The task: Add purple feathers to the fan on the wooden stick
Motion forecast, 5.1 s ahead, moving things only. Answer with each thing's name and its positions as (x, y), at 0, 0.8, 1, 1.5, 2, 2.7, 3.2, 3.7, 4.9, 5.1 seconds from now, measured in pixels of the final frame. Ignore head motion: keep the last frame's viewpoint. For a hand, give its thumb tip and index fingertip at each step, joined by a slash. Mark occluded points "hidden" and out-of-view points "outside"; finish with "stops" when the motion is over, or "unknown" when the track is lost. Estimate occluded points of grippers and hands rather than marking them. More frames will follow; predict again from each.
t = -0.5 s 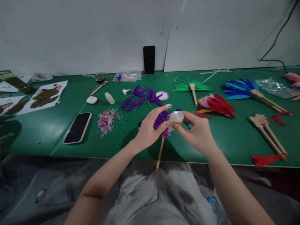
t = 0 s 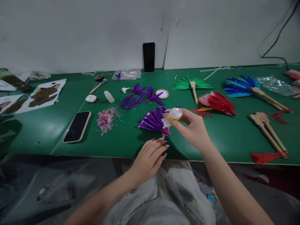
small glue bottle with yellow label: (174, 115) (170, 123) (173, 124) (173, 120) (170, 123) (173, 124) (169, 120) (169, 123) (170, 121) (170, 121)
left hand: (163, 156)/(169, 148) (168, 164)/(172, 151) stops
right hand: (168, 120)/(168, 116) (165, 127)/(166, 122) (168, 128)/(168, 123) (166, 124)/(167, 118) (165, 127)/(164, 121) (169, 128)/(169, 123) (163, 125)/(164, 119) (165, 127)/(166, 122) (164, 125)/(165, 119) (165, 126)/(165, 120)

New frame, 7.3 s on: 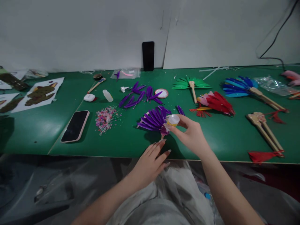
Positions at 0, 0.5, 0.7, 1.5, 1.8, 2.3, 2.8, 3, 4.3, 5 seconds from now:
small glue bottle with yellow label: (172, 121) (181, 116) (177, 117) (174, 120) (175, 122) (173, 119) (177, 120) (178, 119) (175, 117) (175, 117)
right hand: (166, 126)/(168, 121) (173, 121)/(175, 116) (170, 121)/(173, 115) (168, 124)/(169, 119) (169, 126)/(170, 122) (167, 124)/(168, 118) (171, 125)/(172, 119) (170, 123)/(172, 117) (168, 121)/(170, 115) (169, 122)/(170, 114)

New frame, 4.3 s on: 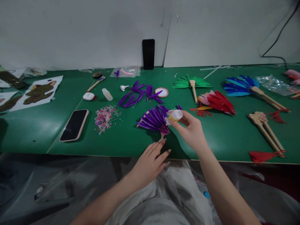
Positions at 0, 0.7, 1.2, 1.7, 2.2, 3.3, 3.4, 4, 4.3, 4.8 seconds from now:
small glue bottle with yellow label: (175, 116) (175, 117) (174, 119) (178, 119) (176, 121) (173, 120) (173, 121) (172, 119) (170, 119) (175, 122)
right hand: (168, 120)/(170, 114) (169, 121)/(170, 114) (168, 123)/(169, 118) (172, 124)/(172, 118) (169, 125)/(170, 119) (167, 125)/(167, 119) (167, 126)/(168, 120) (165, 124)/(166, 117) (164, 124)/(165, 117) (169, 126)/(171, 121)

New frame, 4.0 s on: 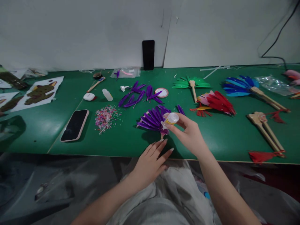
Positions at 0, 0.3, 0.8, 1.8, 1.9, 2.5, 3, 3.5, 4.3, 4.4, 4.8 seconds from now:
right hand: (165, 124)/(166, 118) (164, 124)/(164, 118) (169, 126)/(170, 121) (169, 128)/(169, 122) (168, 127)/(168, 121) (164, 127)/(163, 121) (167, 129)/(167, 122) (166, 123)/(166, 116) (166, 124)/(166, 118) (164, 125)/(164, 118) (164, 126)/(164, 120)

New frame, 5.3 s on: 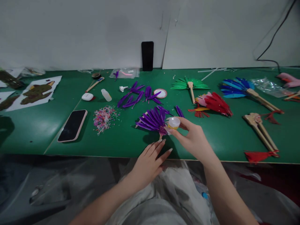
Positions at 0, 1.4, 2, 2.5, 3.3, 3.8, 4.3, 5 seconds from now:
small glue bottle with yellow label: (173, 124) (183, 86) (179, 90) (181, 96) (179, 95) stops
long purple feather: (180, 112) (180, 112) (180, 112) (180, 112) (180, 112) (178, 108) (187, 116) (179, 132)
left hand: (164, 166)/(171, 151) (156, 120)/(163, 116) (155, 98)/(156, 91) (140, 94)/(141, 91) (141, 96)/(142, 93) (138, 95)/(140, 93) (138, 94)/(140, 91) (142, 96)/(143, 91)
right hand: (168, 128)/(169, 123) (192, 84)/(180, 84) (175, 98)/(178, 90) (175, 98)/(179, 96) (171, 98)/(177, 98) (172, 111)/(181, 113) (187, 112)/(186, 116) (179, 129)/(182, 131)

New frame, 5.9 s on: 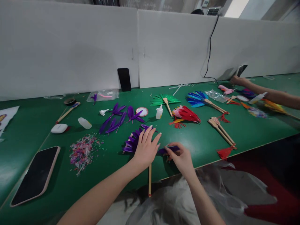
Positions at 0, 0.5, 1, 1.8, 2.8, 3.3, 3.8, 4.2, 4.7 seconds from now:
left hand: (158, 143)/(161, 134) (158, 144)/(160, 136) (158, 144)/(159, 135) (156, 144)/(160, 135) (149, 138)/(149, 129) (157, 171)/(153, 152) (158, 171)/(153, 152) (157, 171)/(154, 152) (56, 180)/(29, 179)
right hand: (165, 147)/(168, 146) (165, 147)/(169, 142) (168, 146)/(170, 141) (169, 145)/(171, 140) (168, 143)/(168, 141) (166, 142)/(168, 142) (166, 141)/(167, 142) (169, 140)/(168, 140) (176, 139)/(178, 135)

